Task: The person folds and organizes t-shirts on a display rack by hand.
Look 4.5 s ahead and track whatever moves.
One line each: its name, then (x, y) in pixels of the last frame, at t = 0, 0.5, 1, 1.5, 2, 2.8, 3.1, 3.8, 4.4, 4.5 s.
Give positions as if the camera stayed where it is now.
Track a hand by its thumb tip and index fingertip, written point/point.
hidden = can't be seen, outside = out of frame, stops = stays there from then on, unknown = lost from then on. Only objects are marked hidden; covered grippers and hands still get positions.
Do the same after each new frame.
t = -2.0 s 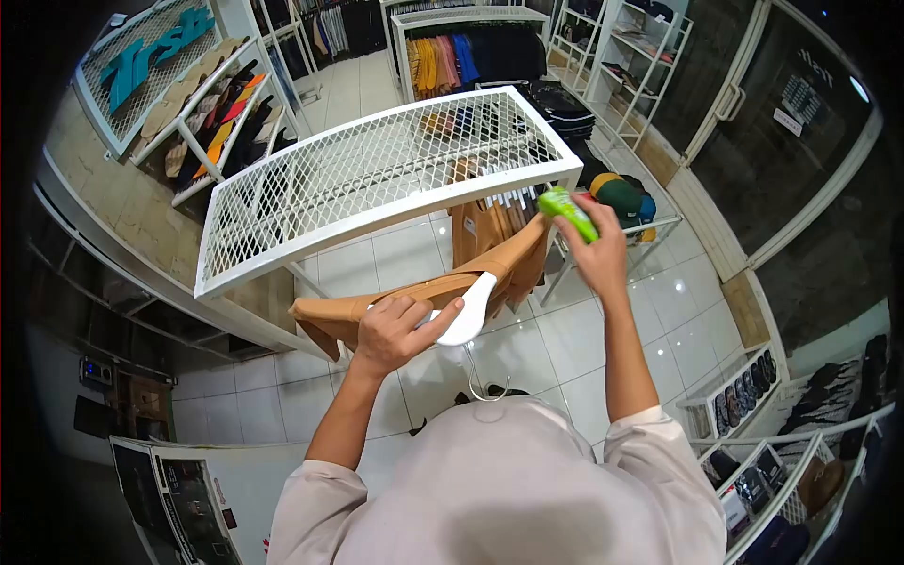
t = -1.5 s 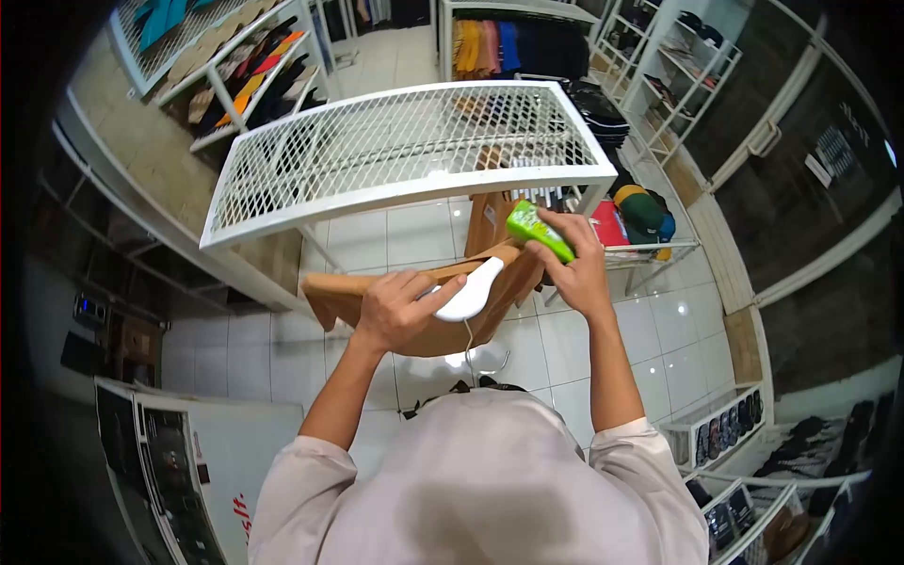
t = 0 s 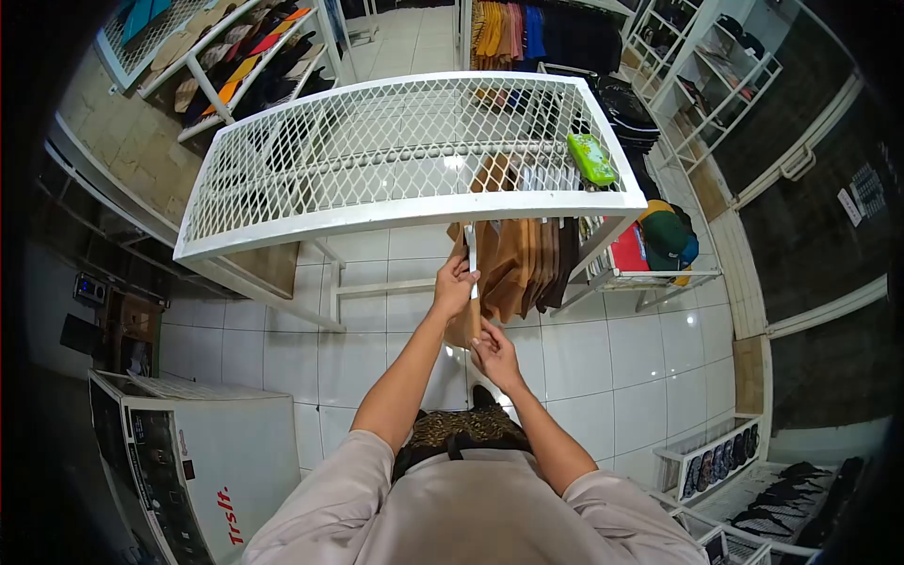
brown t-shirt on a white hanger: (466, 282) (491, 258) (492, 248) (491, 242) (500, 242) (502, 244) (504, 244) (513, 260) stops
left hand: (478, 274)/(467, 250) (503, 267)/(490, 250) (504, 254)/(497, 230) (499, 258)/(492, 229) (517, 260)/(510, 227) (529, 269)/(511, 241) (518, 270)/(505, 241) (520, 296)/(507, 276) (532, 362)/(522, 341) (557, 348)/(549, 328)
right hand: (472, 341)/(477, 319) (502, 277)/(507, 261) (500, 262)/(505, 245) (525, 262)/(535, 244) (533, 262)/(539, 246) (543, 272)/(553, 255) (544, 274)/(553, 256) (538, 306)/(550, 280) (610, 370)/(615, 358) (623, 358)/(626, 346)

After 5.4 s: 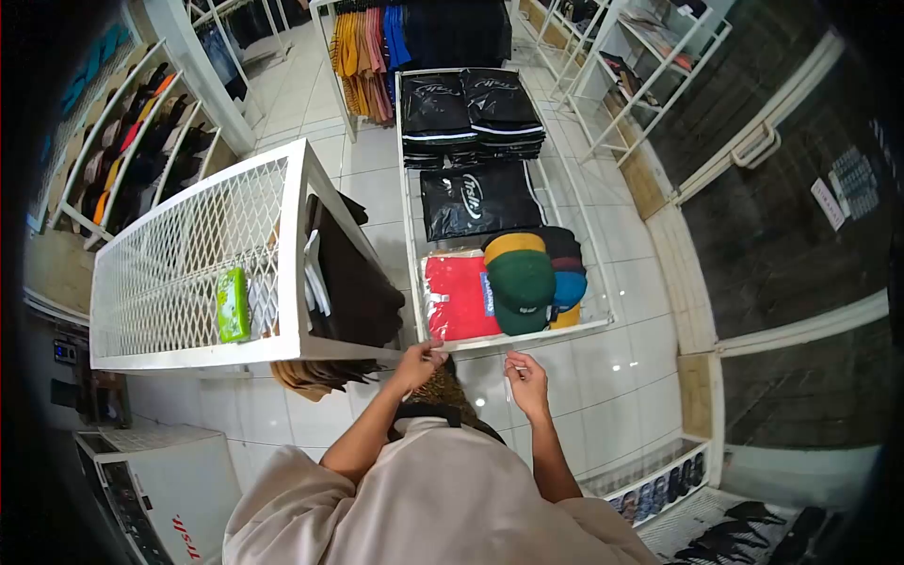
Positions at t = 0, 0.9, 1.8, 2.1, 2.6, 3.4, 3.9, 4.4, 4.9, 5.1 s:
black plastic Trslt bag: (479, 199) (479, 199) (485, 186) (497, 150) (490, 181) (363, 502) (241, 552) (114, 440) (108, 353) (96, 340)
left hand: (440, 356)/(438, 345) (459, 238)/(448, 240) (446, 215)/(441, 225) (479, 174)/(481, 175) (478, 207)/(473, 205) (360, 564)/(360, 533) outside/(272, 559) (146, 492)/(149, 477) (108, 390)/(114, 375) (91, 362)/(96, 347)
right hand: (506, 364)/(507, 354) (518, 217)/(516, 214) (510, 220)/(508, 219) (521, 188)/(505, 213) (528, 192)/(519, 197) (456, 343)/(450, 351) (270, 440)/(268, 430) (159, 370)/(164, 362) (162, 317)/(167, 306) (140, 315)/(151, 304)

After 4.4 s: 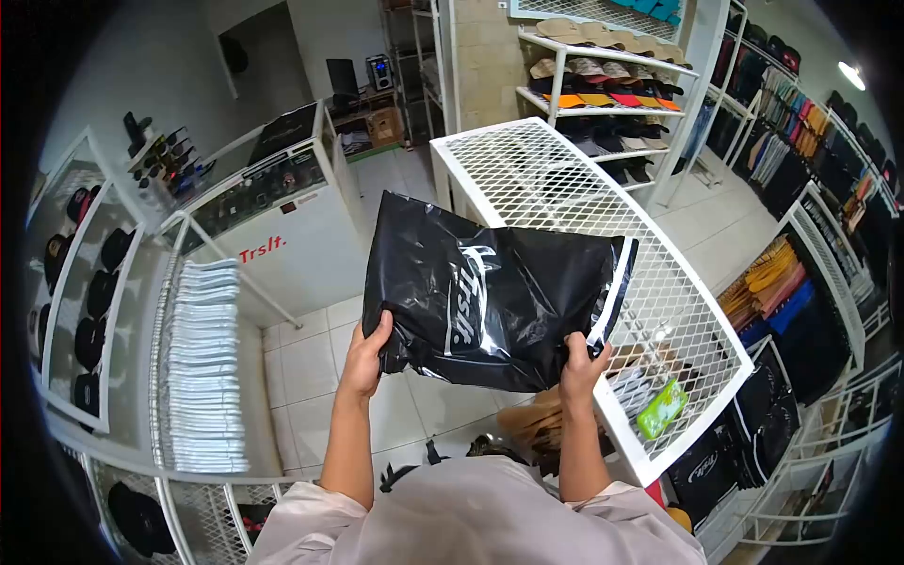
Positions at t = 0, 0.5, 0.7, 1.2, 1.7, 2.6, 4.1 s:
black plastic Trslt bag: (492, 299) (545, 225) (533, 188) (518, 150) (522, 154) (520, 156) (437, 140)
left hand: (386, 310)/(397, 300) (473, 212)/(484, 213) (483, 169)/(495, 170) (487, 140)/(485, 139) (480, 140)/(482, 139) (475, 142)/(479, 135) (395, 170)/(398, 163)
right hand: (571, 332)/(576, 331) (608, 307)/(617, 308) (592, 267)/(604, 276) (572, 220)/(603, 220) (580, 224)/(581, 236) (583, 231)/(582, 245) (462, 198)/(468, 206)

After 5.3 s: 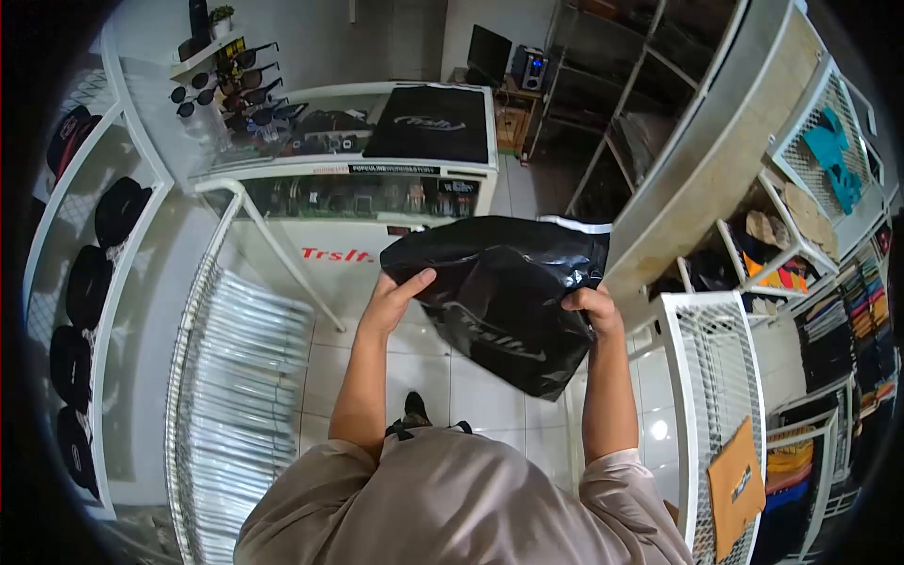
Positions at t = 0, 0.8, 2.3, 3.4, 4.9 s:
black plastic Trslt bag: (501, 297) (442, 171) (437, 151) (432, 124) (431, 119)
left hand: (431, 272)/(428, 241) (385, 133)/(382, 117) (394, 103)/(386, 105) (389, 149)/(388, 134) (372, 168)/(370, 159)
right hand: (568, 297)/(555, 272) (510, 124)/(503, 135) (484, 102)/(489, 105) (457, 154)/(471, 140) (473, 171)/(481, 159)

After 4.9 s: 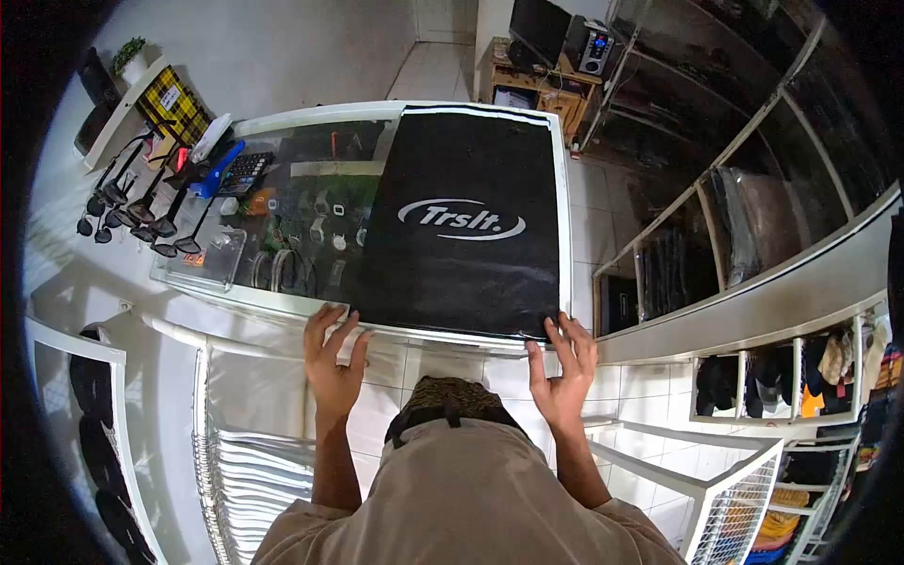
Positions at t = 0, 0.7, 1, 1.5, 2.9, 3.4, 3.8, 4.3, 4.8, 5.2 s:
black plastic Trslt bag: (463, 219) (490, 223) stops
orange t-shirt with chest print: outside outside outside outside outside outside outside (697, 564) outside outside
left hand: (368, 339)/(363, 322) (489, 491)/(492, 471) (570, 559)/(580, 546) outside outside outside outside outside/(744, 535) outside outside/(741, 556)
right hand: (531, 347)/(547, 323) (582, 532)/(600, 522) outside outside outside outside outside outside outside outside

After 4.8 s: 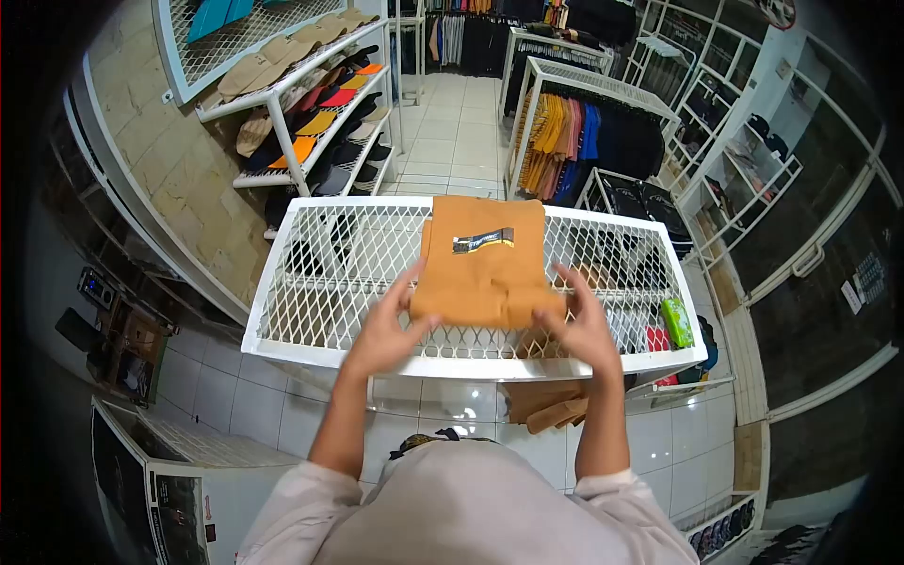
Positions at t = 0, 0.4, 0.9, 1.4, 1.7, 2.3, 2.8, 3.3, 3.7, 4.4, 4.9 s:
orange t-shirt with chest print: (484, 264) (484, 242) (489, 233) (481, 295) (479, 299) (482, 303) (480, 300) (456, 292) (456, 294) (469, 273) (475, 282)
left hand: (438, 324)/(420, 262) (428, 253)/(408, 234) (423, 205)/(412, 212) (430, 319)/(406, 269) (431, 315)/(406, 277) (516, 267)/(507, 253) (529, 223)/(519, 216) (429, 203)/(438, 203) (430, 202)/(437, 204) (406, 195)/(400, 198) (421, 299)/(399, 305)
right hand: (537, 310)/(558, 263) (540, 250)/(555, 252) (564, 211)/(568, 217) (544, 311)/(553, 289) (533, 321)/(556, 300) (526, 367)/(553, 340) (518, 387)/(542, 384) (456, 364)/(456, 349) (487, 213)/(493, 215) (538, 181)/(539, 188) (571, 271)/(578, 275)

